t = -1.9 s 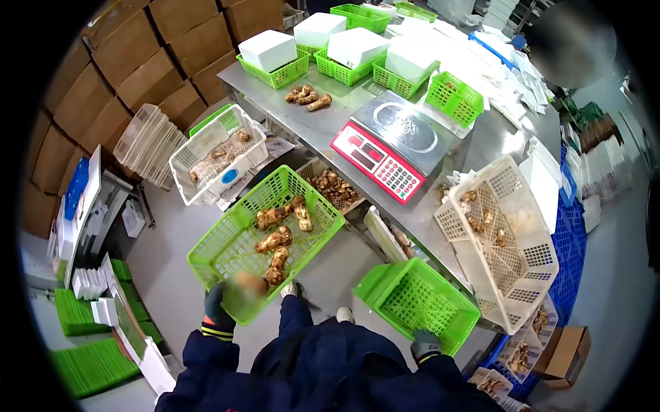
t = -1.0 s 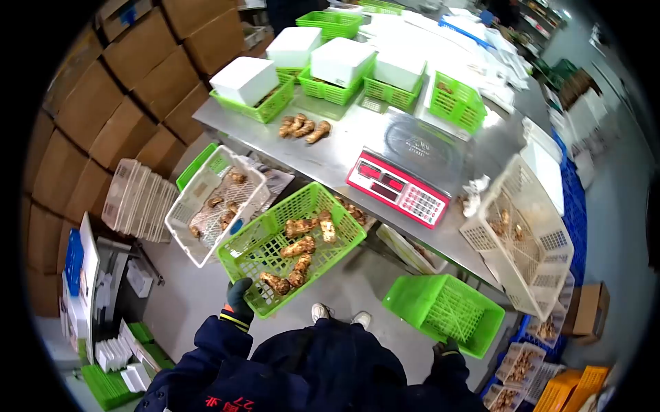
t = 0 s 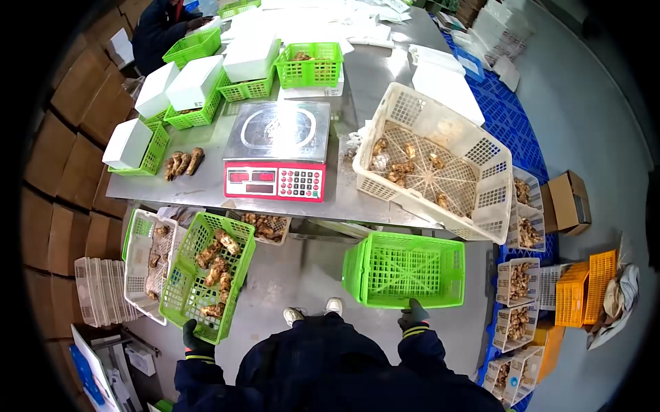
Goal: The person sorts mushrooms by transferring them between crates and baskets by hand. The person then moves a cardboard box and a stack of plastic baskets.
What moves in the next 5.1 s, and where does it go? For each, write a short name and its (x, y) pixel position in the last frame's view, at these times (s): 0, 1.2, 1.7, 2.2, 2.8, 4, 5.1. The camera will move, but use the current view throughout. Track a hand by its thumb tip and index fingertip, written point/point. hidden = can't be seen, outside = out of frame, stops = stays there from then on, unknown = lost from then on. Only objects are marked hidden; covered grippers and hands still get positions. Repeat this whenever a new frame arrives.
green basket with mushrooms: (208, 275) (390, 122) stops
empty green basket: (412, 270) (411, 276) (411, 276) (417, 274) (411, 296) (235, 106) (249, 121)
white plastic crate with blue sticker: (153, 263) (153, 263) (153, 263) (153, 263) (153, 263) (151, 261) (206, 315)
left hand: (190, 323)/(195, 308) (353, 144)/(360, 142) (357, 243)/(359, 234) (407, 243)/(405, 245) (374, 293)/(381, 286) (163, 282)/(184, 288) (224, 372)/(229, 359)
right hand: (408, 301)/(401, 307) (397, 296)/(394, 304) (405, 301)/(397, 309) (402, 300)/(397, 307) (404, 323)/(390, 325) (248, 150)/(255, 140) (250, 277)/(251, 254)

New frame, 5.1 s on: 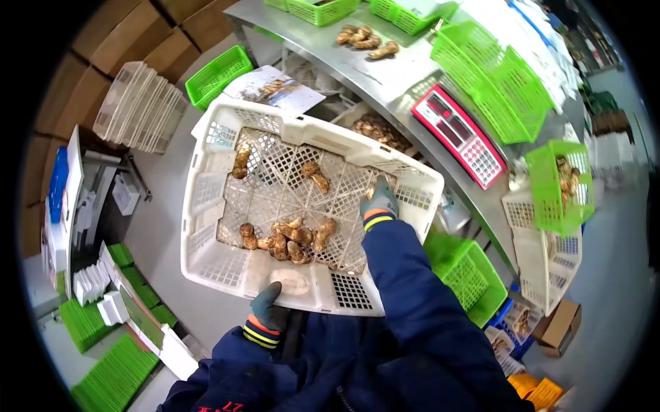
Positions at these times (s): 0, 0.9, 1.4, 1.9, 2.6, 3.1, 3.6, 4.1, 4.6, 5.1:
white plastic crate with blue sticker: (304, 206) (292, 261) (278, 278) (355, 276) (460, 221) (481, 238) (500, 245) (499, 244) (496, 250) (493, 251)
handful of brown mushrooms: (315, 175) (332, 263) (264, 311) (341, 349) (448, 345) (471, 305) hidden hidden hidden hidden
handful of brown mushrooms: (297, 241) (297, 241) (297, 241) (297, 241) (297, 241) (297, 241) (297, 241) (387, 251) (380, 250) (382, 285)
left hand: (278, 286)/(290, 272) (218, 279)/(232, 283) (211, 258)/(222, 264) (283, 268)/(295, 275) (426, 230)/(424, 232) (474, 251)/(467, 255) (494, 254)/(490, 255) (489, 258)/(485, 258) (485, 263)/(479, 262) (484, 260)/(479, 258)
right hand: (366, 198)/(382, 177) (325, 270)/(353, 266) (264, 310)/(290, 294) (345, 345)/(356, 335) (460, 344)/(461, 341) (477, 304)/(479, 300) (498, 258)/(500, 257) (471, 261)/(478, 255) (476, 257)/(478, 250) (487, 271)/(480, 267)

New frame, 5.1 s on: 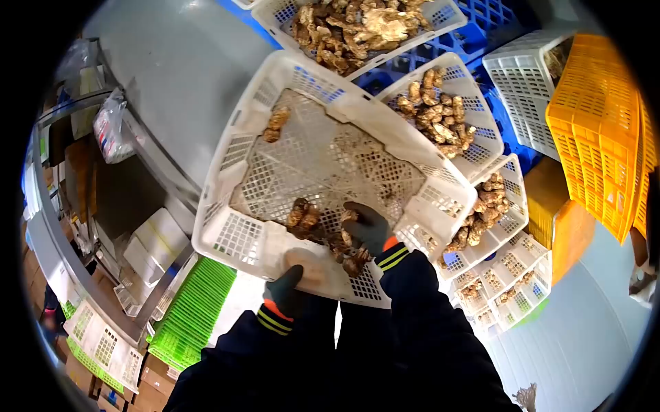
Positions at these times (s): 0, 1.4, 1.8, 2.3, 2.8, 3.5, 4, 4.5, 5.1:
white plastic crate with blue sticker: (328, 177) (316, 185) (316, 182) (315, 184) (312, 184) (310, 183) (311, 185) (306, 182) (302, 178)
brown mushroom pair: (310, 220) (310, 220) (315, 235) (332, 228) hidden hidden hidden hidden hidden
handful of brown mushrooms: (299, 215) (299, 215) (299, 215) (299, 215) (299, 215) (318, 209) hidden hidden hidden
small brown mushroom: hidden hidden hidden hidden hidden (302, 199) (302, 199) (307, 149) (273, 137)
slender brown mushroom: (275, 124) (275, 124) (275, 124) (275, 124) (275, 124) (275, 124) (275, 124) (275, 124) (218, 128)
right hand: (346, 225)/(345, 210) (367, 235)/(370, 227) (321, 245)/(327, 227) (324, 242)/(321, 230) (331, 209)/(329, 193) (329, 216)/(333, 183) (413, 168)/(405, 162) (312, 154)/(315, 143) (264, 149)/(274, 139)

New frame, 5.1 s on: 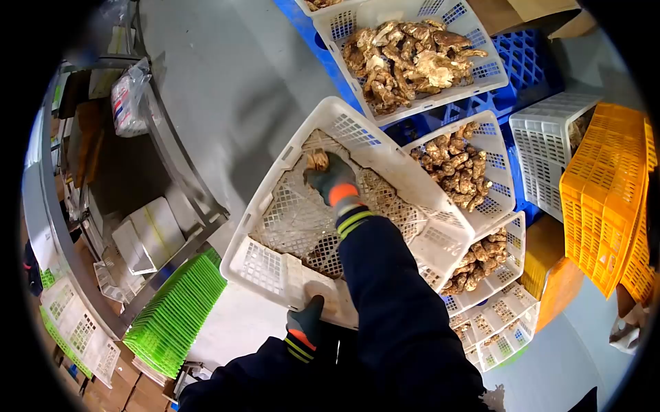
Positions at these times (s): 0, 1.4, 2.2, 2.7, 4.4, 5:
white plastic crate with blue sticker: (340, 211) (256, 351) (183, 395) (177, 406) (126, 367) (130, 365)
left hand: (319, 299)/(319, 289) (263, 383)/(269, 371) (212, 411)/(210, 402) outside/(199, 409) (133, 371)/(132, 368) (121, 342)/(123, 341)
right hand: (306, 171)/(316, 162) (313, 347)/(313, 335) (171, 391)/(165, 378) (154, 396)/(153, 385) (129, 358)/(131, 358) (122, 333)/(124, 327)

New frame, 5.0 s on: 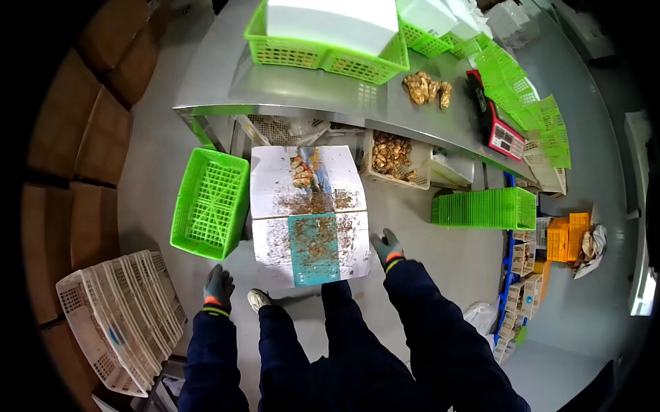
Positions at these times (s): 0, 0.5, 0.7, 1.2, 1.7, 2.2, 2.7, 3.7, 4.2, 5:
flattened white and teal cardboard box: (309, 215) (304, 217) (306, 211) (314, 208) (273, 247) (334, 201) (323, 215) (195, 291) (183, 282) (198, 265)
left hand: (218, 267)/(221, 267) (253, 235)/(241, 229) (252, 233)/(239, 225) (258, 202)/(257, 192) (244, 200)/(244, 192) (294, 155)/(292, 149) (273, 170)/(272, 165) (212, 354)/(212, 349) (180, 321)/(193, 312) (140, 272)/(137, 271)
right hand: (369, 237)/(383, 230) (353, 202)/(352, 199) (359, 207)/(359, 198) (376, 213)/(376, 208) (323, 250)/(320, 241) (393, 200)/(386, 195) (386, 206)/(379, 200) (193, 276)/(196, 267) (171, 255)/(179, 236) (218, 295)/(217, 292)

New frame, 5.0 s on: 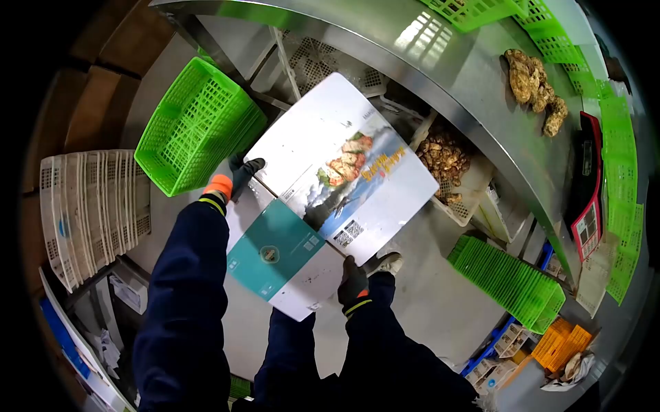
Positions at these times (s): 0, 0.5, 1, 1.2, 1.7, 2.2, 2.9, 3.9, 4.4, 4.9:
flattened white and teal cardboard box: (322, 201) (305, 193) (296, 208) stops
short stack of green baskets: (198, 126) (198, 126) (199, 130) (185, 158) (185, 173) (183, 237) (182, 400) (574, 302) (562, 276) (544, 285)
left hand: (260, 164)/(242, 156) (250, 220)/(233, 195) (161, 193)/(165, 194) (155, 223)/(159, 222) (166, 244)/(168, 242) (213, 305)/(207, 302) (202, 382)/(197, 372) (570, 411)/(575, 399) (586, 373)/(586, 367) (586, 372)/(585, 367)
right hand: (351, 258)/(347, 252) (368, 248)/(388, 236) (237, 181)/(250, 152) (187, 139)/(200, 119) (183, 133)/(198, 123) (155, 207)/(168, 179) outside (573, 369)/(570, 364) (563, 325)/(560, 323) (551, 316)/(546, 314)

